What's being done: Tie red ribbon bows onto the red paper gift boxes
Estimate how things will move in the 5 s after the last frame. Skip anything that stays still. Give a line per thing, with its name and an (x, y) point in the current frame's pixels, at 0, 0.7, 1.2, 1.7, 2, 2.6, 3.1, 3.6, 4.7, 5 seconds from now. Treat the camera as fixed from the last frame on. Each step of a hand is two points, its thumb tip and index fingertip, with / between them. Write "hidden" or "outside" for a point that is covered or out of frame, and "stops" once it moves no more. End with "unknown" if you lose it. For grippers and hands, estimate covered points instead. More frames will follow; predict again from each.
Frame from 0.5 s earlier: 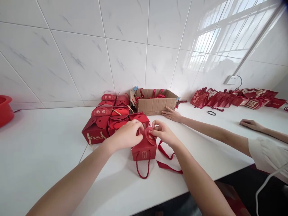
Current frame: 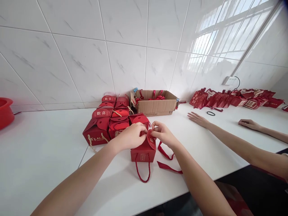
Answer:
red satin ribbon: (166, 157) (171, 147) (147, 139) (156, 139) (156, 140) (156, 142) (155, 142) (155, 142) (135, 133) (132, 133)
left hand: (147, 135)/(148, 137) (140, 119)/(139, 123) (134, 124)/(130, 129) (141, 142)/(133, 136) (132, 139)/(133, 130) (130, 138)/(129, 132) (128, 135)/(128, 135) (128, 134)/(129, 135) (106, 91)/(110, 94) (102, 87)/(109, 86)
right hand: (152, 134)/(154, 131) (154, 116)/(154, 120) (139, 116)/(141, 122) (144, 126)/(147, 125) (142, 129)/(142, 128) (134, 129)/(135, 129) (134, 130)/(135, 130) (135, 130)/(136, 130) (155, 155)/(157, 164) (159, 146)/(157, 150)

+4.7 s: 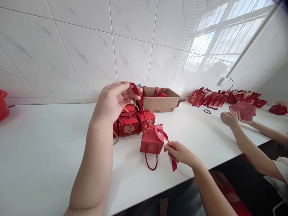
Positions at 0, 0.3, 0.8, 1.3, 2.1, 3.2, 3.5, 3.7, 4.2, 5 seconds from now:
red gift box with red rope handle: (152, 140) (152, 140) (148, 140) (149, 140) (152, 138) (147, 140) (153, 142) (153, 142) (151, 148) (153, 149)
red satin ribbon: (151, 126) (147, 126) (146, 126) (148, 127) (152, 124) (148, 121) (155, 122) (156, 124) (155, 128) (158, 126)
left hand: (130, 86)/(134, 89) (129, 81)/(135, 81) (120, 81)/(122, 82) (130, 100)/(121, 105) (125, 95)/(122, 96) (133, 70)/(131, 69) (148, 74)/(144, 74) (143, 73)/(140, 74) (139, 72)/(136, 73) (160, 71)/(155, 74)
right hand: (165, 146)/(166, 154) (167, 139)/(165, 142) (186, 115)/(187, 122) (168, 136)/(169, 135) (182, 129)/(182, 122) (178, 83)/(177, 85) (182, 82)/(177, 86) (183, 84)/(175, 88) (184, 85)/(176, 87) (185, 82)/(177, 85)

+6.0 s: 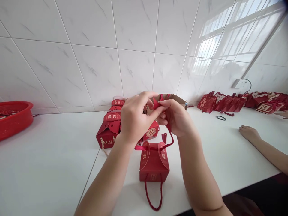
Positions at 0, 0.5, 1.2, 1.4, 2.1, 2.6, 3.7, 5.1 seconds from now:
red satin ribbon: (162, 129) (159, 120) (153, 124) (153, 124) (158, 118) (157, 140) (155, 152) (154, 153)
left hand: (164, 107)/(158, 99) (156, 118)/(148, 132) (151, 125)/(158, 120) (152, 122)/(155, 117) (148, 118)/(149, 118) (129, 133)/(123, 131) (114, 149)/(111, 143) (147, 148)/(142, 151)
right hand: (161, 102)/(161, 109) (170, 111)/(163, 119) (162, 118)/(166, 129) (161, 117)/(162, 128) (177, 111)/(167, 107) (200, 136)/(188, 134) (208, 157)/(210, 149) (165, 153)/(164, 148)

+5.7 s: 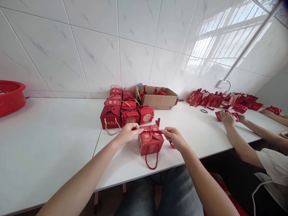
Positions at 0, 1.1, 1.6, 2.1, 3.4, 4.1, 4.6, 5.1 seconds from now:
red satin ribbon: (151, 132) (159, 126) (157, 129) (154, 130) (153, 131) stops
left hand: (145, 129)/(136, 133) (156, 123)/(157, 122) (155, 123)/(157, 122) (148, 131)/(141, 133) (152, 131)/(148, 129) (152, 131)/(150, 129) (150, 131)/(150, 130) (151, 133)/(148, 132)
right hand: (160, 129)/(168, 137) (165, 128)/(162, 124) (156, 129)/(153, 131) (155, 128)/(152, 128) (152, 130)/(160, 126) (151, 134)/(152, 130) (153, 133)/(151, 133) (153, 131)/(150, 136)

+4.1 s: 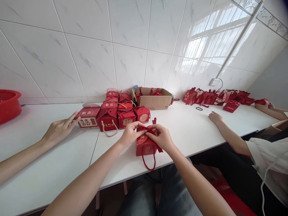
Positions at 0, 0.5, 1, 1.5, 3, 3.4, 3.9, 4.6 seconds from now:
red satin ribbon: (148, 130) (149, 130) (148, 132) (150, 135) (147, 133) (146, 132) (146, 136) (146, 133)
left hand: (148, 130)/(146, 128) (146, 130)/(145, 129) (146, 132)/(144, 131) (147, 134)/(148, 134) (145, 133)/(148, 131) (143, 132)/(147, 130) stops
right hand: (147, 133)/(148, 130) (149, 132)/(147, 132) (148, 130)/(147, 135) (154, 131)/(150, 133) (149, 129)/(149, 130) (150, 129)/(149, 127) (155, 134)/(145, 139) (154, 133)/(144, 132)

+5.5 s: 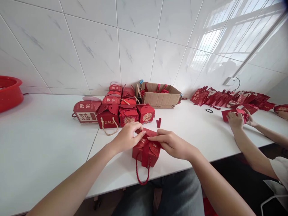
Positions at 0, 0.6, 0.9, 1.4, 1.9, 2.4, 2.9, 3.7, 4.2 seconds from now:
left hand: (146, 131)/(142, 136) (146, 131)/(144, 134) (145, 131)/(141, 134) (143, 129)/(138, 132) (153, 136)/(151, 137) (151, 137)/(150, 139) (151, 136)/(149, 139) (142, 133)/(141, 134) (143, 130)/(141, 133)
right hand: (160, 141)/(146, 139) (159, 133)/(153, 131) (157, 137)/(147, 139) (155, 139)/(145, 138) (155, 128)/(154, 125) (159, 127)/(162, 129) (155, 149)/(165, 160) (160, 130)/(156, 131) (141, 141)/(148, 146)

